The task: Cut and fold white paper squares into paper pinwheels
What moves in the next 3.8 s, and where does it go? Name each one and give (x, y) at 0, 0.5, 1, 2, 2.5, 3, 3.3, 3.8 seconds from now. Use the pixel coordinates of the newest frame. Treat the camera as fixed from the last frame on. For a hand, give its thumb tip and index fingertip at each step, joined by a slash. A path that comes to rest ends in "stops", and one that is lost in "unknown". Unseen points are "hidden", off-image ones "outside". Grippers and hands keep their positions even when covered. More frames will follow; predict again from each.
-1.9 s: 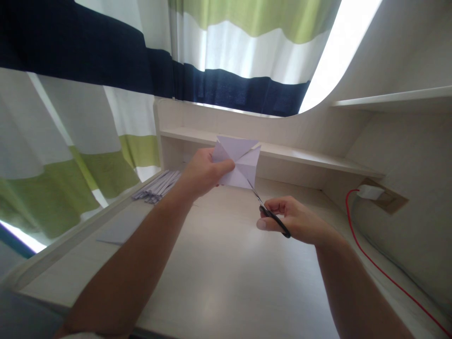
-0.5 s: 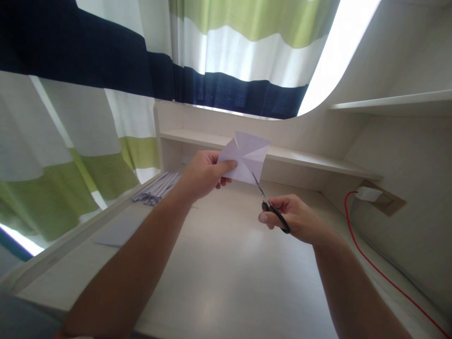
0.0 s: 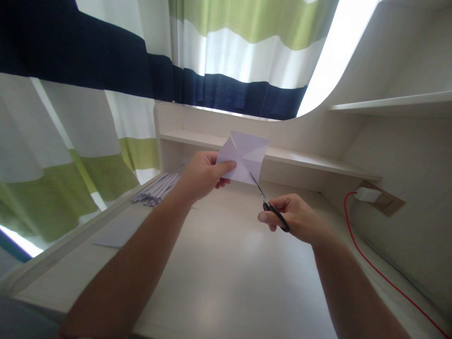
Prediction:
white paper square with diagonal slits: (243, 157) (243, 157) (245, 159) (252, 169) (252, 170) (252, 169) (252, 168) (255, 171)
left hand: (240, 164)/(233, 175) (239, 164)/(234, 173) (242, 165)/(235, 176) (247, 174)/(242, 182) (245, 174)/(241, 181) (245, 173)/(240, 181) (245, 174)/(241, 181) (248, 176)/(243, 183)

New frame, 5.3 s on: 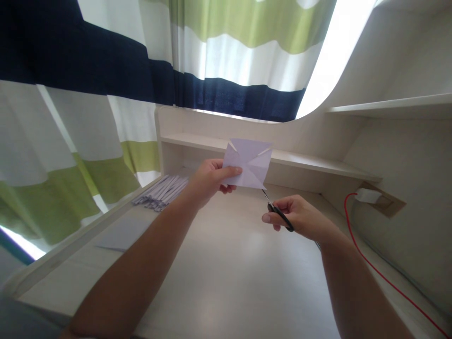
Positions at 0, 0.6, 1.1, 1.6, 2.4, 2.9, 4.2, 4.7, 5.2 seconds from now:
white paper square with diagonal slits: (246, 164) (252, 172) (258, 175) (256, 175) (253, 174) (250, 176) (241, 244) (241, 249) (239, 252)
black-handled scissors: (273, 206) (268, 219) (268, 222) (268, 211) (258, 213) (250, 226) (248, 232) stops
left hand: (243, 170)/(240, 178) (248, 176)/(242, 184) (252, 181)/(247, 187) (250, 181)/(245, 188) (248, 180)/(244, 186) (245, 183)/(242, 188) (243, 240)/(240, 237) (240, 244)/(240, 242) (243, 246)/(242, 243)
right hand: (261, 219)/(275, 226) (265, 233)/(274, 235) (270, 233)/(276, 237) (268, 217)/(271, 223) (262, 222)/(265, 227) (257, 233)/(256, 231) (246, 243)/(247, 242) (251, 243)/(250, 236) (250, 245)/(245, 243)

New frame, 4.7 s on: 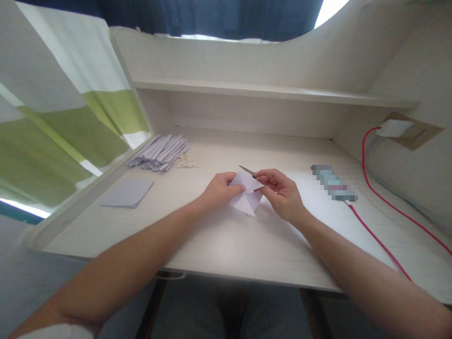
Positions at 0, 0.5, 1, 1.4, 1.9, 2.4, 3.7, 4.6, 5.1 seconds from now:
white paper square with diagonal slits: (246, 193) (244, 195) (244, 197) (244, 202) (245, 196) (251, 178) (250, 186) (247, 187) (248, 196)
left hand: (245, 189)/(245, 187) (248, 190)/(247, 188) (252, 191)/(249, 192) (249, 195)/(246, 197) (249, 189)/(246, 177) (253, 186)/(252, 185) (254, 189)/(251, 189) (249, 191)/(249, 190) (252, 197)/(249, 199)
right hand: (257, 186)/(256, 180) (256, 187)/(250, 186) (253, 192)/(250, 192) (254, 204)/(250, 204) (255, 195)/(254, 199) (261, 177)/(262, 180) (257, 189)/(262, 192) (265, 181)/(259, 181) (255, 190)/(256, 181)

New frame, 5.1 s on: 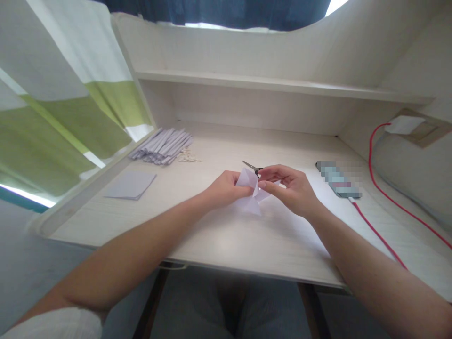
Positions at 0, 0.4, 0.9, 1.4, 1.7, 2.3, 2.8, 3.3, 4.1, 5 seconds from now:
white paper square with diagonal slits: (251, 190) (250, 196) (250, 196) (250, 196) (252, 191) (246, 175) stops
left hand: (255, 192)/(251, 194) (253, 197)/(252, 197) (253, 198)/(250, 199) (257, 198)/(253, 197) (254, 190)/(252, 188) (248, 173)/(247, 173) (255, 179)/(251, 179) (253, 176)/(250, 175) (253, 174)/(251, 178) (250, 172)/(247, 176)
right hand: (258, 184)/(259, 175) (260, 194)/(256, 189) (259, 197)/(259, 200) (259, 194)/(260, 195) (266, 181)/(264, 167) (262, 187)/(256, 184) (261, 183)/(261, 185) (258, 186)/(258, 185) (260, 188)/(260, 187) (259, 190)/(260, 188)

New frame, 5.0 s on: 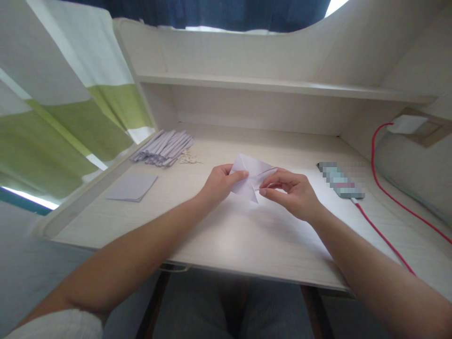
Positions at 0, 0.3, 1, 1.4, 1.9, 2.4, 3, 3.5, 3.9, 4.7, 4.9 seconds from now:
white paper square with diagonal slits: (250, 176) (250, 176) (250, 175) (251, 176) (252, 177) (252, 177) (252, 178) (251, 179) (250, 179) (252, 190) (253, 190)
left hand: (251, 174)/(248, 177) (252, 174)/(248, 178) (253, 174)/(249, 180) (254, 175)/(250, 181) (256, 178)/(250, 183) (256, 181)/(252, 183) (253, 181)/(251, 181) (254, 182)/(252, 183) (253, 181)/(250, 181) (255, 192)/(254, 191) (253, 192)/(252, 191)
right hand: (261, 191)/(261, 190) (261, 187)/(262, 188) (260, 185)/(261, 186) (259, 185)/(260, 187) (259, 185)/(259, 187) (259, 185)/(259, 187) (258, 185)/(259, 187) (257, 187)/(257, 188) (270, 177)/(272, 174) (261, 185)/(262, 177) (265, 181)/(263, 184)

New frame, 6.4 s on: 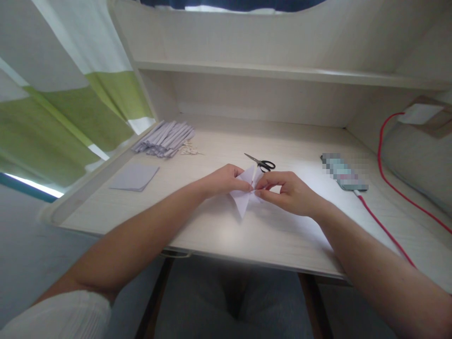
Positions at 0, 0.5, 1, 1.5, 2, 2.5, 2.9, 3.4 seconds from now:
white paper square with diagonal slits: (248, 190) (249, 192) (249, 188) (252, 187) (267, 164) (259, 162) (258, 163) (265, 158)
left hand: (252, 191)/(248, 191) (253, 191)/(250, 192) (251, 190)/(250, 190) (251, 189)/(251, 189) (258, 165)/(255, 167) (259, 169)/(253, 168) (261, 170)/(257, 170) (259, 176)/(259, 173)
right hand: (259, 194)/(256, 195) (260, 192)/(259, 195) (258, 190)/(261, 179) (256, 190)/(256, 193) (268, 169)/(268, 173) (260, 168)/(259, 170) (260, 169)/(259, 171) (266, 163)/(263, 165)

